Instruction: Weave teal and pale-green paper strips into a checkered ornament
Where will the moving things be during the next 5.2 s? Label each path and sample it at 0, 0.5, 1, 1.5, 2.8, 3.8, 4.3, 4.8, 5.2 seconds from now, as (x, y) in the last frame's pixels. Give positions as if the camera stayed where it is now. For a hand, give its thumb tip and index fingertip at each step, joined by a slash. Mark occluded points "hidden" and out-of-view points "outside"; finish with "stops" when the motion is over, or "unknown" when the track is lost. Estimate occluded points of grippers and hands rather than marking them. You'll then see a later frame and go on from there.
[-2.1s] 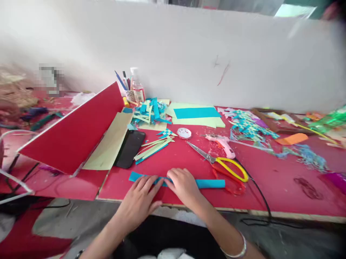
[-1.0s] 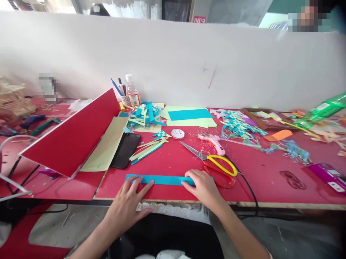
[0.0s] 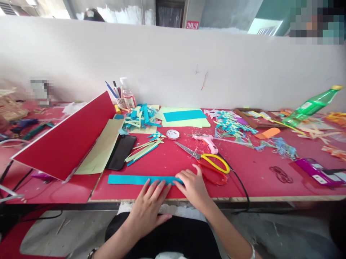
teal paper strip: (149, 181) (150, 180) (151, 180) (152, 180) (162, 179) (159, 181) (152, 181) stops
left hand: (171, 216)/(171, 185) (175, 211)/(175, 183) (154, 207)/(155, 182) (131, 209)/(137, 184) (141, 210)/(147, 184) (140, 209)/(146, 183) (172, 221)/(176, 189) (180, 216)/(177, 183) (180, 218)/(177, 183)
right hand: (176, 179)/(177, 181) (181, 177)/(183, 181) (181, 177)/(183, 181) (182, 177)/(183, 181) (153, 177)/(155, 179) (189, 178)/(192, 182) (182, 177)/(185, 180) (183, 177)/(184, 179) (181, 180)/(186, 180)

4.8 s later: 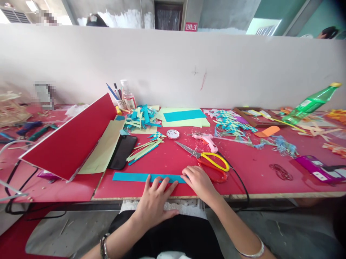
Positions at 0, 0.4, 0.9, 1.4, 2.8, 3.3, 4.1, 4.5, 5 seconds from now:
teal paper strip: (153, 178) (154, 178) (155, 178) (155, 178) (129, 182) (165, 171) (160, 167) (162, 177) (147, 168)
left hand: (180, 213)/(177, 182) (180, 215)/(177, 182) (180, 214)/(178, 181) (175, 188)/(177, 177) (174, 171)/(169, 176) (140, 166)/(138, 171) (160, 168)/(157, 171) (165, 172)/(160, 181) (142, 167)/(138, 174)
right hand: (183, 175)/(185, 178) (182, 178)/(186, 178) (201, 181)/(197, 175) (186, 184)/(182, 180) (176, 170)/(178, 180) (193, 165)/(196, 173) (188, 160)/(187, 164) (171, 169)/(170, 174) (209, 154)/(208, 160)

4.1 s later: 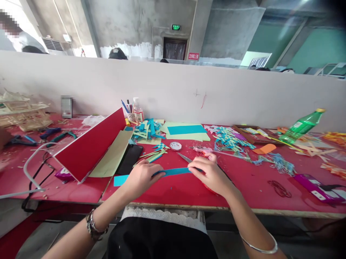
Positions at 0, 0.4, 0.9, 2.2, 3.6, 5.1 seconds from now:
teal paper strip: (165, 173) (166, 181) (153, 172) (156, 176) (167, 185) (181, 171)
left hand: (165, 173)/(161, 176) (169, 177)/(164, 185) (149, 170)/(145, 177) (148, 168)/(146, 174) (165, 182)/(156, 194) (128, 163)/(126, 167)
right hand: (190, 167)/(188, 171) (174, 175)/(173, 180) (208, 164)/(207, 170) (180, 173)/(184, 181) (180, 181)/(179, 186) (198, 174)/(202, 182)

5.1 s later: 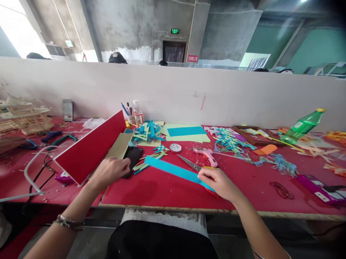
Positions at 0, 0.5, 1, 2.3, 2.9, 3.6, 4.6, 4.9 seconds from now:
teal paper strip: (181, 173) (164, 180) (167, 195) (164, 195) (169, 195) (167, 194) (164, 184) (164, 186)
left hand: (128, 165)/(126, 170) (159, 162)/(163, 159) (178, 184)/(171, 182) (172, 160)/(166, 171) (177, 167)/(173, 178) (174, 167)/(170, 178) (167, 162)/(166, 172) (171, 166)/(166, 176)
right hand: (198, 176)/(203, 184) (171, 184)/(172, 193) (169, 160)/(170, 161) (175, 155)/(179, 166) (180, 162)/(184, 173) (176, 165)/(181, 174) (171, 164)/(175, 176) (175, 162)/(176, 172)

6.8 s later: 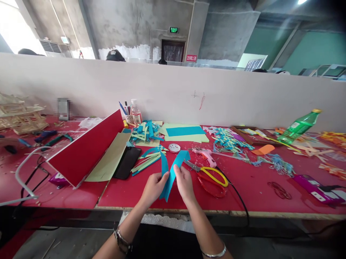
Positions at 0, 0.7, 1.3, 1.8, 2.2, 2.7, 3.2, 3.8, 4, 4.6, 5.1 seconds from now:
teal paper strip: (163, 160) (161, 158) (162, 156) (149, 155) (165, 168) hidden hidden (169, 191) (171, 190) (189, 186) (183, 181)
teal paper strip: (178, 161) (178, 160) (179, 157) (203, 161) (315, 122) (179, 126) (182, 130) stops
left hand: (171, 172)/(165, 185) (167, 169)/(160, 181) (171, 174)/(169, 184) (159, 168)/(160, 174) (165, 185)/(167, 191) unknown
right hand: (175, 165)/(178, 176) (170, 170)/(176, 182) (172, 173)/(175, 184) (200, 165)/(200, 175) (278, 117)/(286, 116) (191, 127)/(192, 124) (192, 140)/(187, 134) (186, 189)/(180, 191) (190, 190)/(183, 187) (164, 185)/(163, 188) (161, 188)/(160, 189)

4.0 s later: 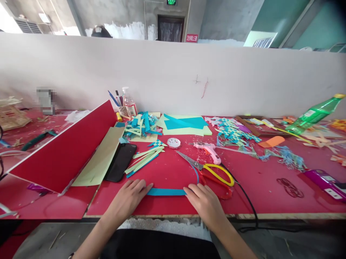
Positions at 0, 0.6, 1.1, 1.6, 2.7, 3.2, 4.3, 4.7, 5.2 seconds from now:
teal paper strip: (170, 192) (190, 188) (184, 183) (183, 182) (177, 182) (177, 183) (179, 182) (180, 182) (185, 180)
left hand: (140, 190)/(152, 184) (151, 187)/(153, 185) (153, 190)/(153, 192) (149, 187)/(148, 189) (147, 187)/(146, 188) (142, 188)/(148, 184) (150, 186)/(149, 184) (149, 186)/(148, 186) (146, 187)/(150, 187)
right hand: (191, 192)/(184, 189) (162, 188)/(161, 190) (158, 191)/(157, 191) (159, 186)/(161, 188) (162, 185)/(167, 184) (161, 184)/(167, 184) (163, 183)/(167, 184) (165, 184)/(166, 184) (165, 184)/(166, 187)

